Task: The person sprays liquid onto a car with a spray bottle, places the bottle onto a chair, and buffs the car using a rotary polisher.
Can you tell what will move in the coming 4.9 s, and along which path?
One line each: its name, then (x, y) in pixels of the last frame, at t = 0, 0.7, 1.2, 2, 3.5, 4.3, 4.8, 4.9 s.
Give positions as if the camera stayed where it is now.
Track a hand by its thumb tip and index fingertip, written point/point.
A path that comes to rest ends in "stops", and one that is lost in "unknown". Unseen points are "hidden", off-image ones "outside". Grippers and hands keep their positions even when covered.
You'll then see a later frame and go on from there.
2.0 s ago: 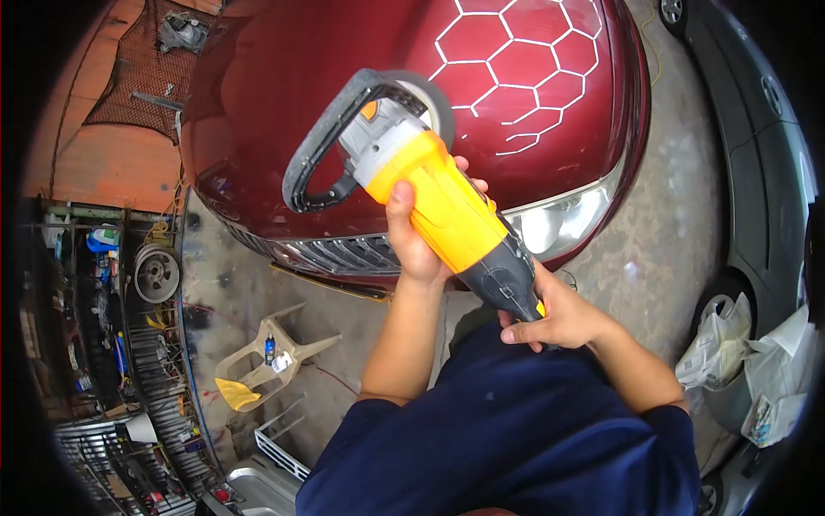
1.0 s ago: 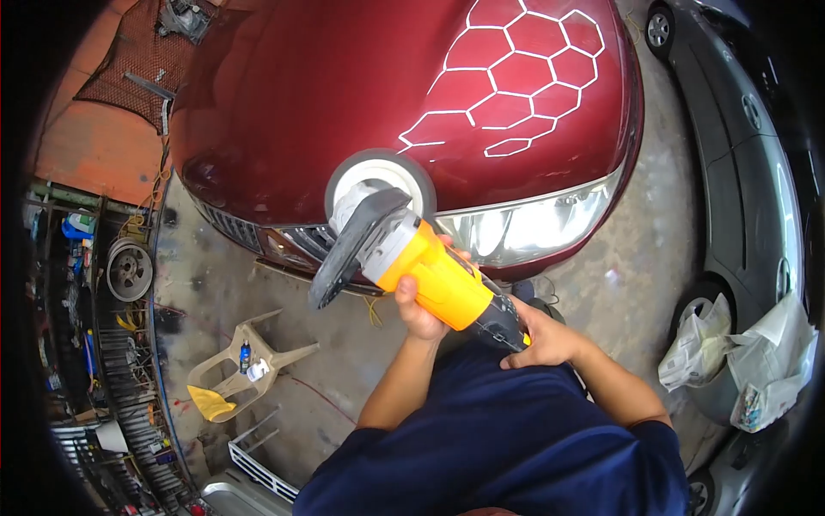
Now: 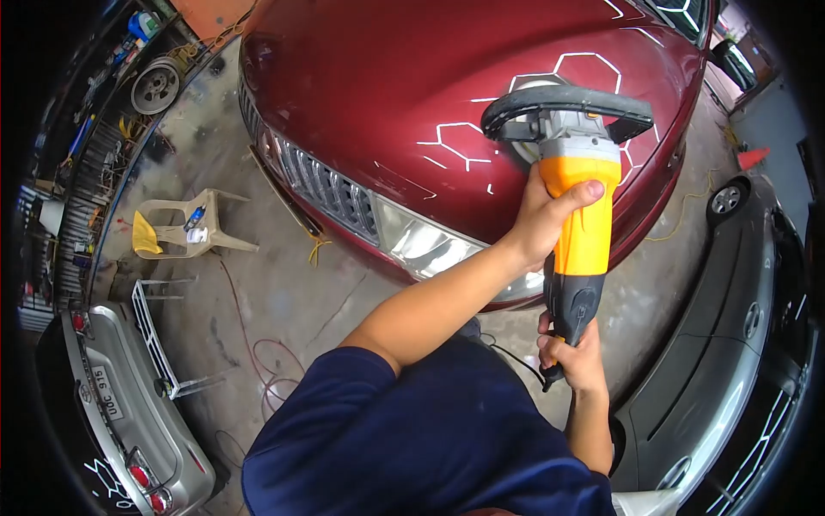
yellow and black rotary polisher: (577, 196) (451, 231) (390, 260) (646, 231) (439, 287) (648, 225) (604, 274) (592, 285)
left hand: (601, 186)/(590, 166) (444, 223)/(475, 205) (365, 257)/(410, 227) (671, 234)/(656, 208) (421, 287)/(447, 249) (675, 231)/(647, 191) (628, 290)/(603, 251) (613, 299)/(599, 262)
right hand: (540, 345)/(558, 302) (449, 351)/(479, 295) (433, 362)/(451, 300) (617, 351)/(634, 307) (501, 360)/(504, 295) (637, 343)/(647, 298) (613, 364)/(625, 306) (606, 366)/(621, 307)

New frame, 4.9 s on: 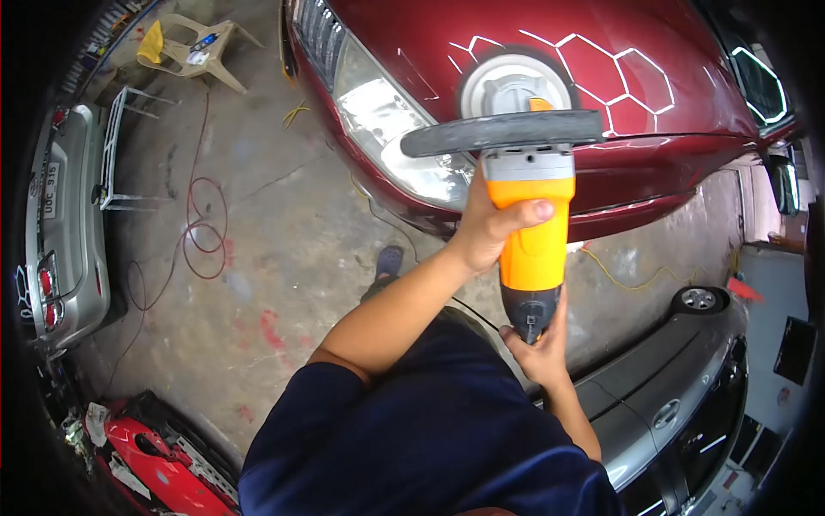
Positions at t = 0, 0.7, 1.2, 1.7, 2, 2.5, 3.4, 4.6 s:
yellow and black rotary polisher: (530, 204) (419, 186) (531, 85) (738, 96) (764, 124) (780, 159) (740, 160) (785, 197)
left hand: (548, 208)/(551, 167) (410, 174)/(437, 142) (530, 40)/(550, 56) (742, 72)/(730, 69) (768, 105)/(755, 99) (785, 149)/(771, 143) (737, 126)/(728, 124) (792, 181)/(783, 179)
right hand: (504, 332)/(555, 271) (451, 306)/(486, 232) (547, 257)/(594, 188) (749, 180)/(753, 153) (772, 184)/(772, 168) (782, 205)/(781, 199) (735, 262)/(756, 216) (779, 239)/(781, 227)

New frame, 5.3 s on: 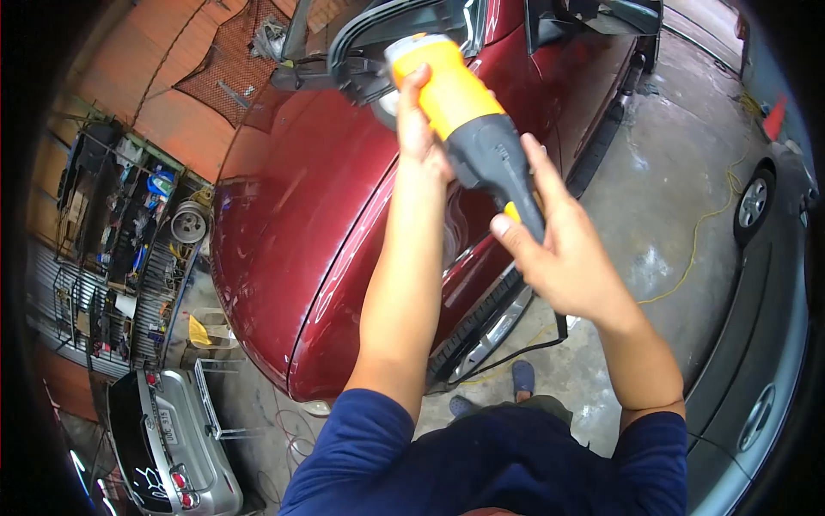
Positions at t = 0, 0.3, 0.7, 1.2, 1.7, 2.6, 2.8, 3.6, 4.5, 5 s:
yellow and black rotary polisher: (454, 103) (409, 135) (413, 113) (412, 107) (473, 86) (424, 167) (374, 241) (283, 423) (281, 371) (303, 313)
left hand: (415, 68)/(460, 67) (354, 108)/(410, 99) (366, 75)/(408, 80) (364, 72)/(409, 79) (426, 43)/(471, 62) (366, 133)/(429, 124) (326, 205)/(389, 179) (264, 421)/(284, 389) (254, 359)/(280, 318) (269, 301)/(305, 256)
right hand: (502, 221)/(533, 141) (464, 258)/(477, 162) (457, 208)/(469, 141) (454, 201)/(474, 131) (500, 202)/(525, 127) (475, 307)/(497, 211) (442, 363)/(449, 278) (358, 483)/(330, 450) (360, 434)/(316, 403) (396, 393)/(353, 348)

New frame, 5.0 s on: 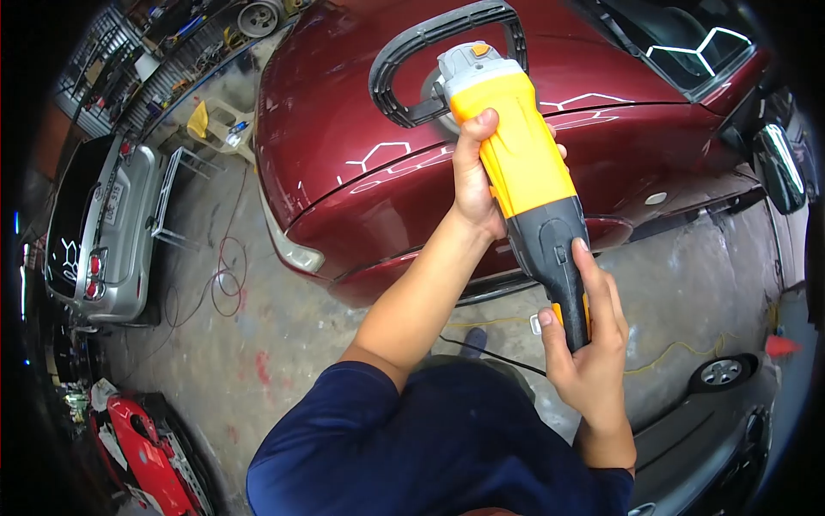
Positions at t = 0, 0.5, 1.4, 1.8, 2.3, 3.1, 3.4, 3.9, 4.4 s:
yellow and black rotary polisher: (520, 157) (637, 143) (705, 131) (687, 110) (625, 68) (377, 74) (308, 101) (250, 134) (292, 105)
left hand: (479, 110)/(537, 107) (616, 90)/(645, 111) (705, 92)/(716, 121) (679, 67)/(694, 95) (612, 26)/(635, 51) (367, 41)/(418, 42) (301, 72)/(348, 63) (238, 114)/(276, 94) (274, 87)/(316, 66)
right hand: (555, 312)/(577, 241) (648, 283)/(676, 223) (702, 238)/(732, 198) (693, 218)/(720, 172) (648, 175)/(671, 121) (390, 186)/(411, 111) (323, 195)/(333, 130) (269, 203)/(259, 149) (319, 194)/(321, 129)

